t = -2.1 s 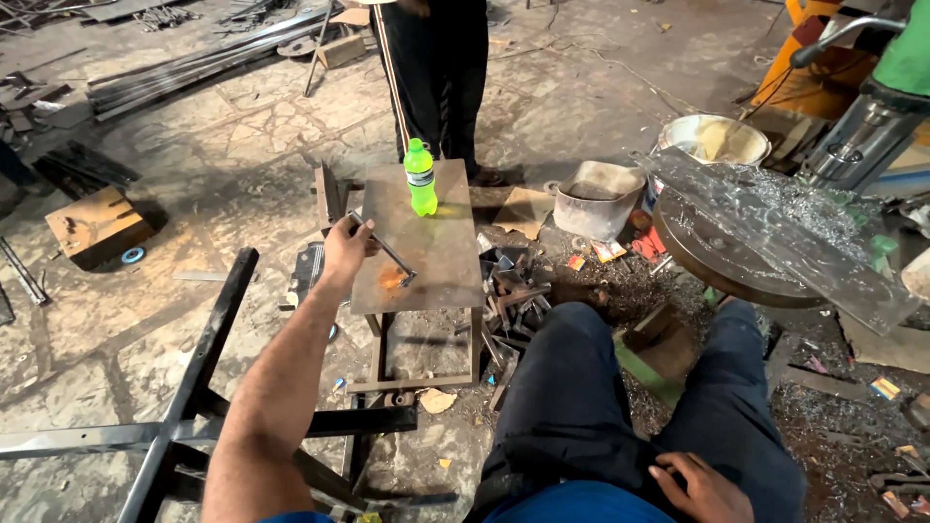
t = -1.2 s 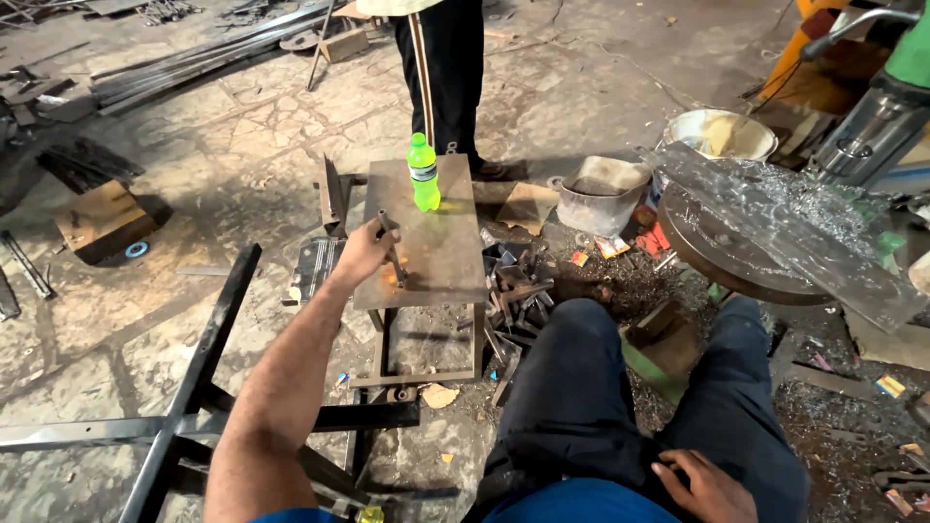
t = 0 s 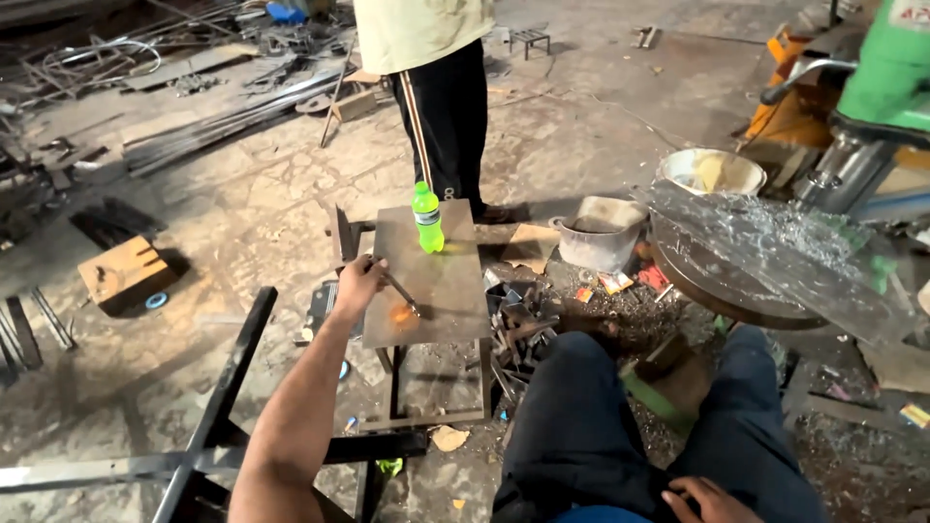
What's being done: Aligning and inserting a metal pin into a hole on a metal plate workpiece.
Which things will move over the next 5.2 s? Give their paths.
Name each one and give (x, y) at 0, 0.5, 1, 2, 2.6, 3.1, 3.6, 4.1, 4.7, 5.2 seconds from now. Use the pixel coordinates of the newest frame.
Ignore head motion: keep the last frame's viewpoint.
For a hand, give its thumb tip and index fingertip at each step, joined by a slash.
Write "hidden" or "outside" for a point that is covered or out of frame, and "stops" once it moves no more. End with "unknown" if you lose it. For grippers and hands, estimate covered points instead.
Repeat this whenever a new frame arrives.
dark metal rod-shaped wrench: (395, 285) (395, 290) (402, 294) (399, 289) (383, 290) (380, 294) (391, 286) (389, 285) (386, 284) (377, 288)
left hand: (383, 263)/(384, 268) (389, 264)/(385, 273) (399, 277)/(399, 275) (396, 264)/(392, 271) (381, 266)/(364, 271) (385, 271)/(375, 273) (388, 261)/(389, 268) (376, 262)/(379, 259) (373, 263)/(371, 266) (372, 263)/(362, 266)
right hand: (670, 496)/(669, 488) (675, 500)/(676, 482) (679, 501)/(679, 485) (677, 493)/(680, 478) (683, 486)/(684, 469) (683, 486)/(686, 474) (677, 485)/(680, 472) (682, 487)/(683, 476) stops

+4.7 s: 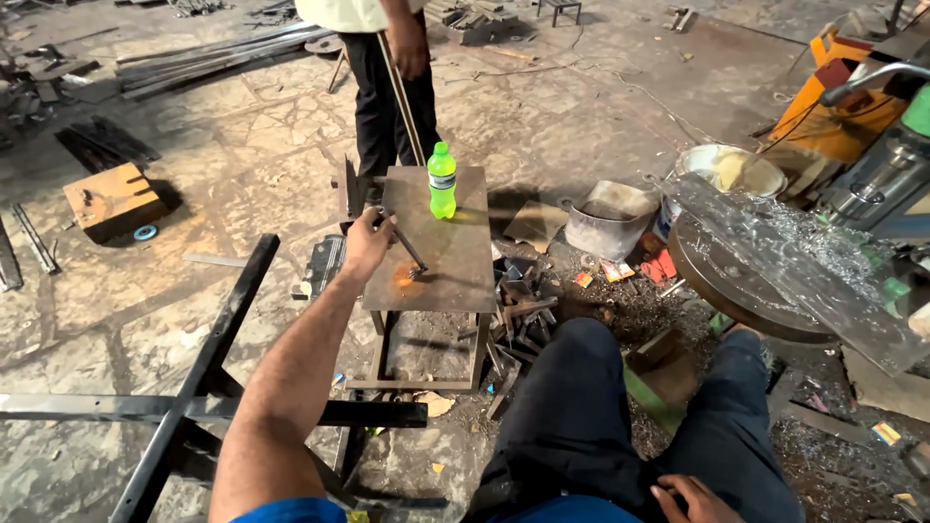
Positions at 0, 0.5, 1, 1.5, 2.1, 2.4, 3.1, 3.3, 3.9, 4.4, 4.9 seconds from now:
left hand: (393, 217)/(390, 220) (392, 216)/(381, 218) (410, 222)/(404, 226) (405, 218)/(398, 227) (409, 230)/(408, 225) (418, 235)/(408, 237) (409, 225)/(410, 230) (411, 226)/(407, 233) (414, 234)/(415, 233) (413, 233)/(410, 241) (410, 228)/(406, 234)

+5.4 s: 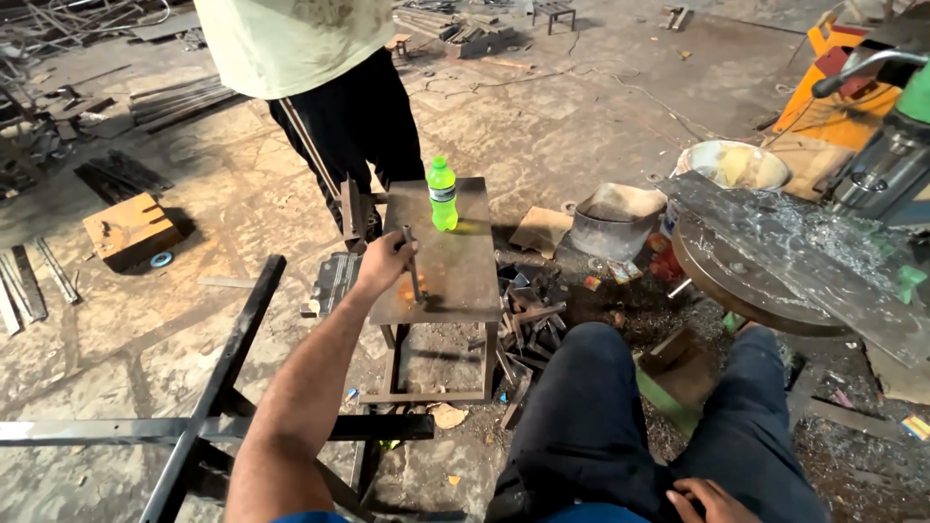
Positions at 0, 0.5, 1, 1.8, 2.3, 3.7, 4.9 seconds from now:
left hand: (415, 243)/(412, 247) (416, 245)/(419, 249) (410, 234)/(409, 235) (415, 241)/(417, 237) (425, 255)/(429, 259) (416, 244)/(419, 245) (424, 250)/(420, 261)

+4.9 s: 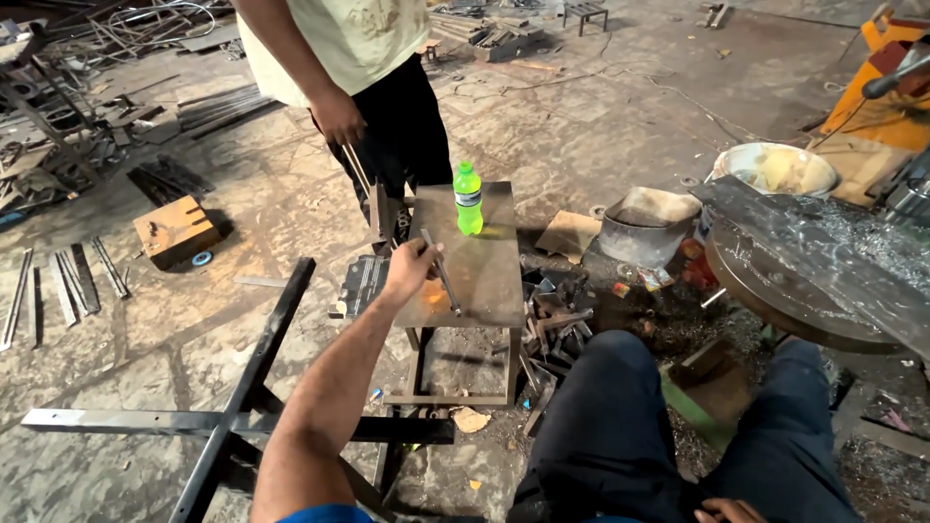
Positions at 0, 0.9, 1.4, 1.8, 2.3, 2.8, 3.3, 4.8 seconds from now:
left hand: (443, 247)/(439, 258) (435, 242)/(431, 251) (431, 238)/(432, 245) (452, 250)/(446, 255) (438, 243)/(437, 252) (437, 238)/(434, 248) (446, 242)/(440, 252) (440, 233)/(449, 236)

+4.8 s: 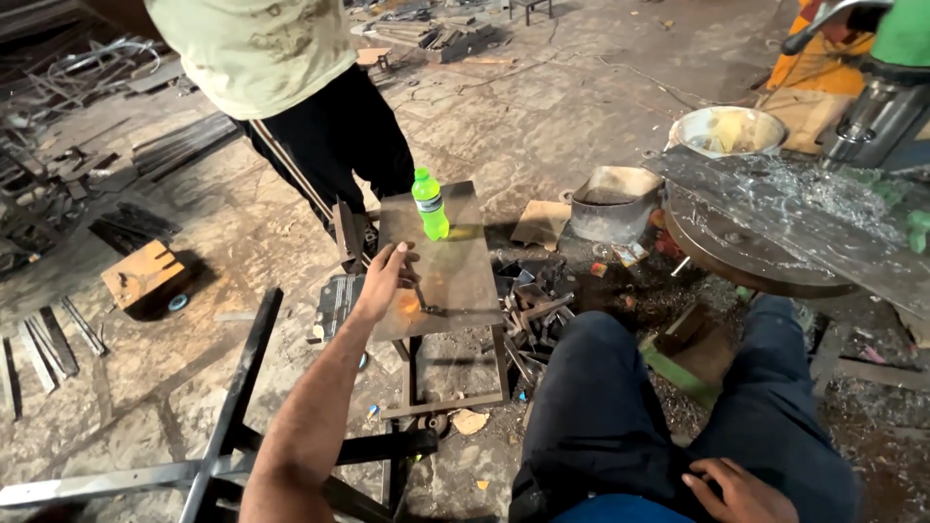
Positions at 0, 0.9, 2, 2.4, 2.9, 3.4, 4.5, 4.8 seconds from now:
left hand: (403, 247)/(414, 248) (408, 245)/(415, 250) (422, 253)/(413, 261) (412, 250)/(421, 253) (410, 252)/(406, 260) (416, 255)/(416, 263) (414, 246)/(420, 255) (410, 246)/(422, 253)

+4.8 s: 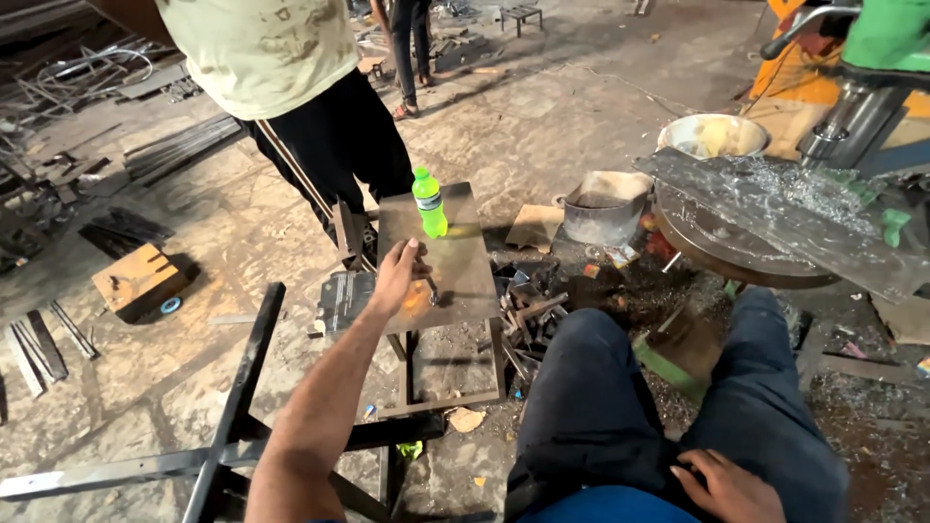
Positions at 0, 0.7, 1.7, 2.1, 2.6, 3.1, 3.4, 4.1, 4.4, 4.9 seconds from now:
dark metal rod-shaped wrench: (426, 276) (409, 276) (411, 275) (405, 274) (406, 269) (412, 278) (413, 279) (402, 282) stops
left hand: (411, 240)/(423, 248) (402, 238)/(403, 254) (401, 246)/(399, 251) (395, 237)/(400, 253) (404, 240)/(407, 245) (401, 239)/(404, 248) (390, 238)/(398, 240) (391, 240)/(396, 250) (399, 234)/(403, 242) (387, 238)/(396, 243)
right hand: (676, 474)/(679, 455) (692, 455)/(698, 441) (686, 465)/(688, 449) (675, 469)/(679, 459) (686, 457)/(691, 443) (678, 472)/(683, 459) (681, 466)/(685, 451) (671, 472)/(673, 458) (666, 440)/(673, 430) (682, 472)/(683, 454)

